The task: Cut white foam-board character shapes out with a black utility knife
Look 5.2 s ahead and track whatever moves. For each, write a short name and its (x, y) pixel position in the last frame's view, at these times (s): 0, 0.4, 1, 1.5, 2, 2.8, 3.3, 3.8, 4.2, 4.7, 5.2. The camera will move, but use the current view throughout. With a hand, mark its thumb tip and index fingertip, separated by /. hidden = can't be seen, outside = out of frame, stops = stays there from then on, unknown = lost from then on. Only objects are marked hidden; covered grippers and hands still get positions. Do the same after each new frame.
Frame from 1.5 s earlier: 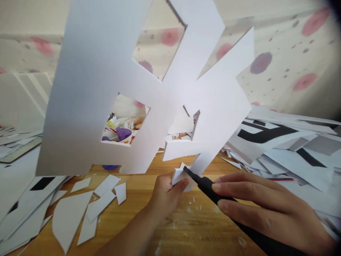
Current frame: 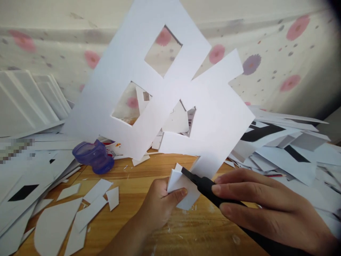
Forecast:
white foam-board character with two windows and a hook: (194, 100) (178, 101) (159, 115) (205, 118) (209, 113) (174, 166) (189, 177) (191, 181) (194, 182) stops
black utility knife: (237, 213) (255, 204) (262, 161) (265, 143) (256, 145) (266, 147) (312, 213) (305, 237) outside outside outside
small four-sided foam-board offcut: hidden hidden hidden (179, 180) (173, 166) hidden hidden hidden hidden hidden hidden
left hand: (190, 188)/(188, 193) (182, 181)/(182, 181) (175, 175)/(176, 169) (165, 165)/(168, 160) (166, 172)/(169, 160) (138, 221)/(138, 216) (153, 210)/(155, 199) outside/(171, 226) outside/(151, 235) outside/(152, 241) outside/(149, 246)
right hand: (236, 217)/(219, 210) (226, 194)/(232, 182) unknown

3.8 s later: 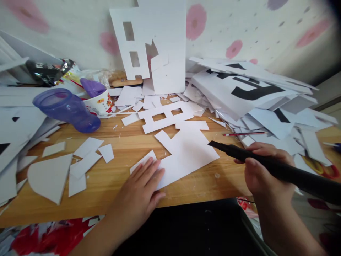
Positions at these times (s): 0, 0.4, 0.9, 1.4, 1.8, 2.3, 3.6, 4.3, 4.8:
black utility knife: (277, 169) (200, 190) (169, 198) (165, 208) (166, 217) (173, 229) (221, 219) (220, 223) (219, 226)
left hand: (161, 190)/(164, 171) (148, 197)/(146, 178) (149, 200)/(147, 181) (149, 198)/(145, 184) (151, 199)/(146, 184) (153, 199)/(146, 183) (151, 199)/(146, 184) stops
right hand: (245, 160)/(256, 156) (177, 183)/(181, 173) (155, 191)/(152, 182) (153, 195)/(147, 191) (156, 201)/(149, 199) (162, 207)/(159, 206) (204, 205)/(196, 213) unknown

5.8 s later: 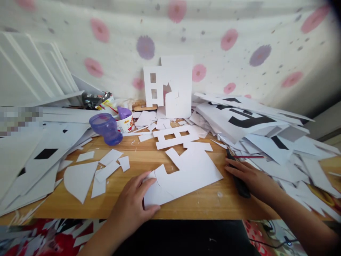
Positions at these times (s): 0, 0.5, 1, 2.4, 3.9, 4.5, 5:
white foam-board character with two windows and a hook: (188, 155) (189, 154) (190, 154) (178, 153) (181, 150) (176, 159) (182, 161)
black utility knife: (237, 174) (235, 168) (235, 168) (235, 168) (235, 168) (235, 168) (235, 163)
foam-board corner offcut with a concave edge: (156, 195) (153, 193) (151, 190) (108, 167) stops
left hand: (152, 200)/(154, 180) (153, 198)/(153, 181) (152, 197)/(148, 183) (155, 170)/(155, 167) (138, 199)/(143, 191) (163, 205)/(173, 190) (182, 172)/(186, 156)
right hand: (246, 174)/(226, 169) (185, 198)/(177, 171) (174, 192)/(171, 168) (182, 194)/(178, 178) (213, 169)/(206, 172) (224, 169)/(221, 167) (230, 165)/(230, 155)

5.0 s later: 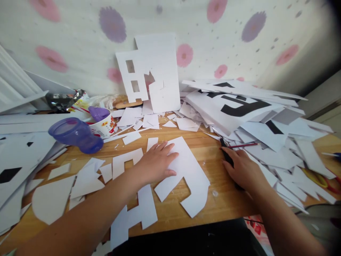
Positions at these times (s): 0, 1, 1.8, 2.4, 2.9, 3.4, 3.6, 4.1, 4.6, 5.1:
black utility knife: (229, 160) (188, 135) (175, 143) (176, 144) (175, 145) (197, 137) (206, 134) (197, 139) (183, 135) (179, 138)
left hand: (173, 174)/(177, 156) (176, 174)/(177, 153) (178, 177)/(179, 153) (178, 177)/(178, 152) (178, 177)/(178, 152) (174, 171)/(175, 149) (167, 155)/(168, 145) (171, 175)/(172, 151) (172, 177)/(174, 152) (173, 178)/(177, 152)
right hand: (225, 159)/(224, 148) (187, 138)/(189, 135) (182, 145)/(180, 137) stops

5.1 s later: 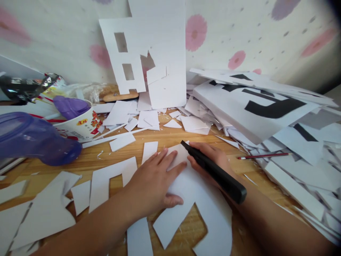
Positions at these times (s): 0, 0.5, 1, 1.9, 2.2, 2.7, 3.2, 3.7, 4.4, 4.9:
black utility knife: (214, 171) (211, 174) (216, 175) (230, 193) (240, 204) (258, 231) outside outside outside outside
left hand: (179, 203)/(184, 163) (187, 214)/(186, 163) (189, 212)/(180, 165) (189, 210)/(183, 159) (190, 210)/(183, 160) (189, 208)/(182, 158) (189, 207)/(182, 157) (189, 206)/(182, 158) (187, 202)/(182, 156) (181, 195)/(178, 158)
right hand: (191, 157)/(188, 147) (191, 161)/(186, 150) (195, 166)/(189, 154) (205, 181)/(196, 166) (211, 187)/(200, 171) (222, 205)/(211, 186) (241, 233)/(227, 212) outside/(250, 246) outside outside

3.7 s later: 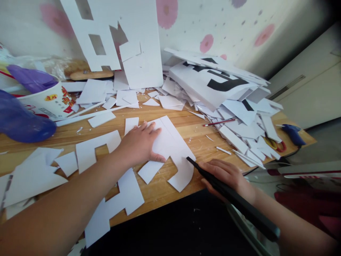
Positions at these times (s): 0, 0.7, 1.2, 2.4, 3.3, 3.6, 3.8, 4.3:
white foam-board character with two windows and a hook: (160, 144) (160, 144) (160, 144) (145, 142) (151, 72) hidden hidden (53, 78)
black utility knife: (232, 196) (243, 214) (248, 203) (204, 185) (223, 155) (225, 146) (205, 137) (171, 140)
left hand: (165, 160)/(160, 129) (164, 158)/(160, 129) (159, 154)/(156, 130) (144, 133)/(144, 123) (167, 227)/(164, 235) (143, 153)/(144, 130) (142, 122)/(152, 122) (128, 119)/(137, 123)
right hand: (206, 179)/(198, 165) (214, 191)/(207, 177) (214, 183)/(215, 166) (193, 169)/(187, 158) (201, 130)/(219, 116) (199, 111)/(228, 92) (177, 113)/(203, 92) (150, 128)/(157, 109)

